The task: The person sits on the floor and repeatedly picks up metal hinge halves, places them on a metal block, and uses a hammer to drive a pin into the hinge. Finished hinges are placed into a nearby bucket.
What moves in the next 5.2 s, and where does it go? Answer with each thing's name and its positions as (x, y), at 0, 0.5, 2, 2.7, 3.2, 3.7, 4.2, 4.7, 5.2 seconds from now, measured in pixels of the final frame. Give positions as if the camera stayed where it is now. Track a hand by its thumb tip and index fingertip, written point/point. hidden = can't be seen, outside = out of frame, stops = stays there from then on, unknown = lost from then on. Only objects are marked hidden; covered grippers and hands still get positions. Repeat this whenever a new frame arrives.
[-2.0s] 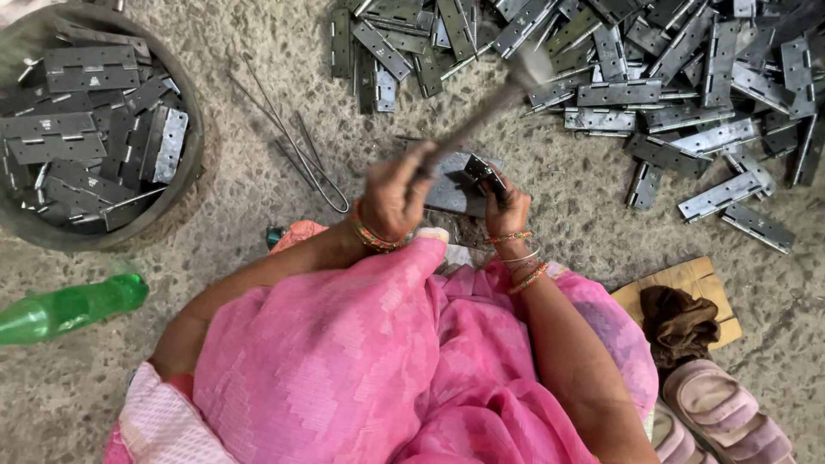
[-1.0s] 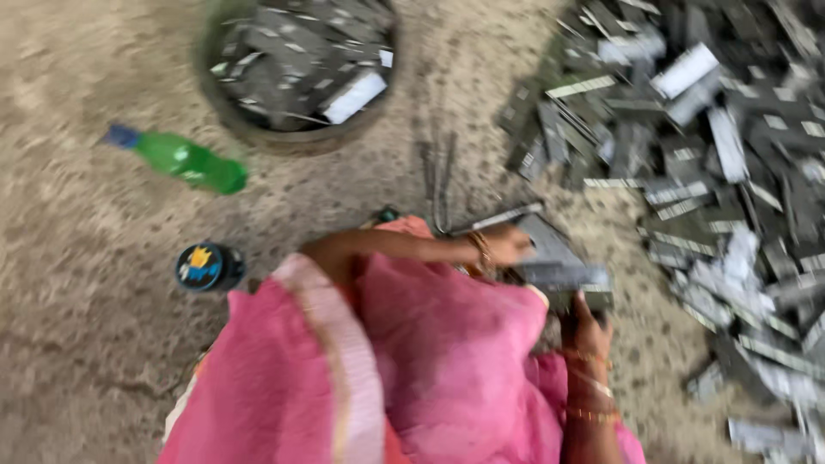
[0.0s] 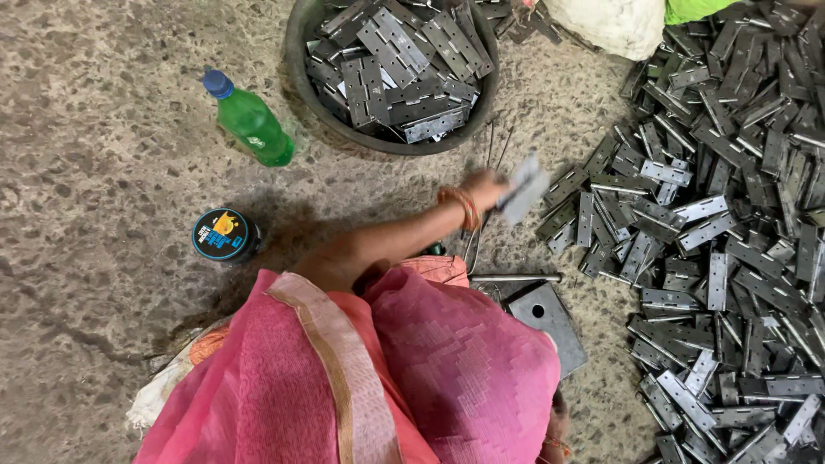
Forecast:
steel hinge: (522, 191) (409, 38) (409, 38) (409, 38) (409, 38) (409, 38) hidden hidden hidden
steel hinge: hidden hidden hidden (688, 312) (583, 365) (597, 386) (584, 382) (590, 399) (591, 398)
left hand: (515, 182)/(503, 198) (485, 161)/(480, 159) (577, 277)/(589, 248) (601, 304)/(608, 284) (526, 357)/(529, 343) (551, 369)/(539, 349) (529, 356)/(517, 356) (520, 342)/(507, 339) (532, 262)/(527, 261)
right hand: (532, 386)/(533, 380) (514, 396)/(516, 387) (549, 388)/(554, 375) (547, 373)/(548, 362) (548, 364)/(539, 358) (559, 367)/(552, 361) (540, 375)/(542, 373) (553, 379)/(552, 380) (555, 382)/(553, 384)

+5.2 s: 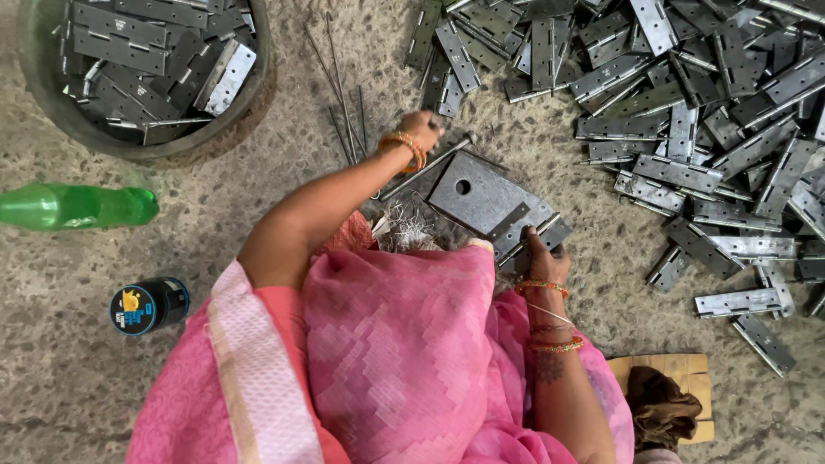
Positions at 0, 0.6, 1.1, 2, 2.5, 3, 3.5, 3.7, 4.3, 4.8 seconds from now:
steel hinge: (528, 236) (539, 242) (534, 238) (572, 251) (562, 244) stops
steel hinge: hidden hidden hidden hidden (478, 83) (493, 173) (515, 232) (516, 231) (508, 227) (515, 205)
left hand: (446, 130)/(442, 131) (473, 69)/(451, 64) (455, 68)/(446, 74) (456, 53)/(434, 47) (483, 93)/(482, 87) (478, 186)/(479, 164) (507, 255)/(498, 232) (508, 245)/(499, 230) (486, 229)/(487, 215) (503, 198)/(500, 178)
right hand: (534, 230)/(538, 232) (539, 249)/(542, 253) (523, 244)/(529, 244) (560, 250)/(568, 248) (571, 242)/(594, 239) (526, 241)/(537, 228) (528, 227)/(519, 227) (527, 228)/(519, 228) (516, 239)/(512, 246) (546, 238)/(526, 233)

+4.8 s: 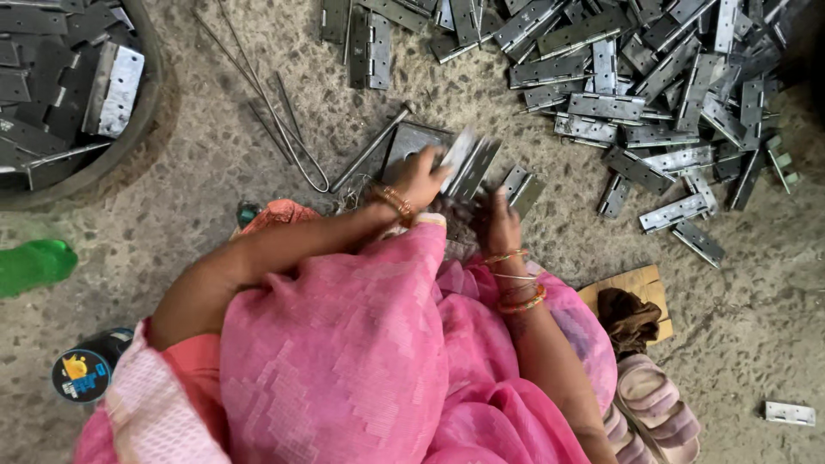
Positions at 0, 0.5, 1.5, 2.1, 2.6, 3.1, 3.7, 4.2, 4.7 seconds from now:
steel hinge: (467, 165) (450, 153) hidden hidden hidden hidden hidden hidden hidden
steel hinge: hidden hidden (545, 97) (543, 99) (505, 115) (442, 139) (492, 185) (495, 184) (483, 184)
left hand: (454, 160)/(447, 140) (448, 155)/(438, 153) (499, 161)/(497, 148) (541, 139)/(567, 123) (496, 117)/(491, 114) (428, 162)/(422, 134) (475, 204)/(461, 191) (474, 194)/(461, 187) (466, 191)/(463, 175)
right hand: (502, 191)/(482, 190) (546, 190)/(529, 181) (512, 196)/(518, 191) (502, 201)/(523, 192) (499, 191)/(513, 181) (481, 194)/(488, 179) (493, 180)/(485, 181) (498, 177)/(495, 167) (492, 179)/(484, 177)

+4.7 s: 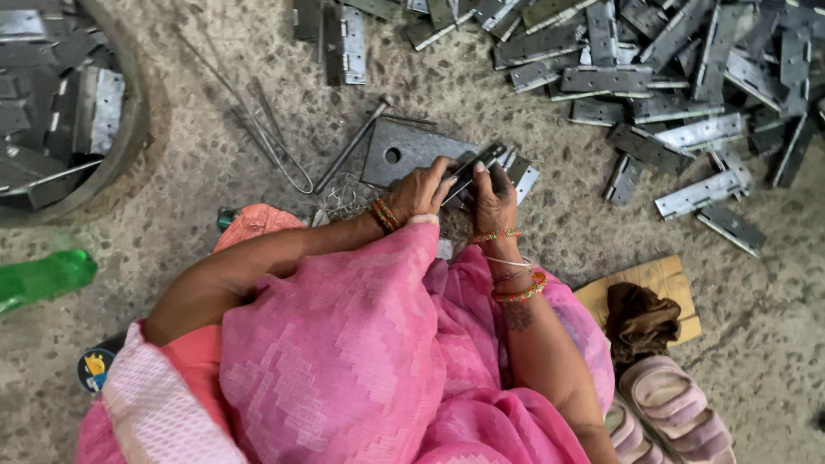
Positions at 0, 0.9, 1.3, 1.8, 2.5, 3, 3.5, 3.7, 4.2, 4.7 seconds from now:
metal-handled hammer: (351, 146) (355, 139) (283, 0) (403, 146) (410, 135) (383, 115) (415, 154) (394, 163) (398, 180) (384, 169)
steel hinge: (472, 174) (451, 153) (453, 153) (449, 155) (442, 162) (435, 156) (487, 181) (493, 173) (492, 172) (489, 180)
left hand: (454, 183)/(450, 166) (360, 169)/(354, 150) (353, 22)/(350, 22) (400, 167)/(397, 162) (407, 165)/(404, 161) (401, 139)/(391, 140) (405, 172)/(404, 158) (396, 174)/(389, 167) (407, 182)/(399, 178) (387, 184)/(376, 182)
right hand: (482, 167)/(476, 166) (454, 161)/(472, 141) (471, 171)/(482, 170) (467, 165)/(478, 161) (463, 175)/(478, 169) (443, 178)/(466, 154) (489, 181)/(502, 186) (494, 180)/(512, 184) (490, 182)/(513, 178) (499, 175)/(497, 180)

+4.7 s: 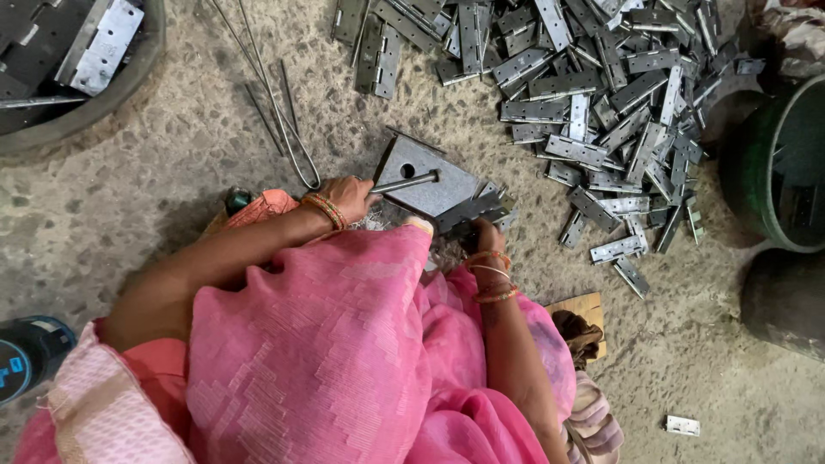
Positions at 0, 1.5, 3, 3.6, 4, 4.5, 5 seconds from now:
metal-handled hammer: (396, 184) outside (544, 55) (453, 162) (354, 62) (411, 141) (374, 141)
steel hinge: (469, 213) (462, 169) (458, 175) (454, 179) (455, 176) (455, 181) (436, 201)
left hand: (380, 197)/(365, 193) (514, 16)/outside (484, 103)/(480, 99) (432, 168)/(415, 170) (458, 157)/(457, 146) (390, 163)/(374, 171) (362, 153)/(354, 151)
right hand: (478, 210)/(474, 214) (459, 168)/(482, 158) (456, 175)/(470, 168) (449, 180)/(468, 170) (451, 179)/(464, 172) (454, 180)/(463, 177) (459, 193)/(448, 199)

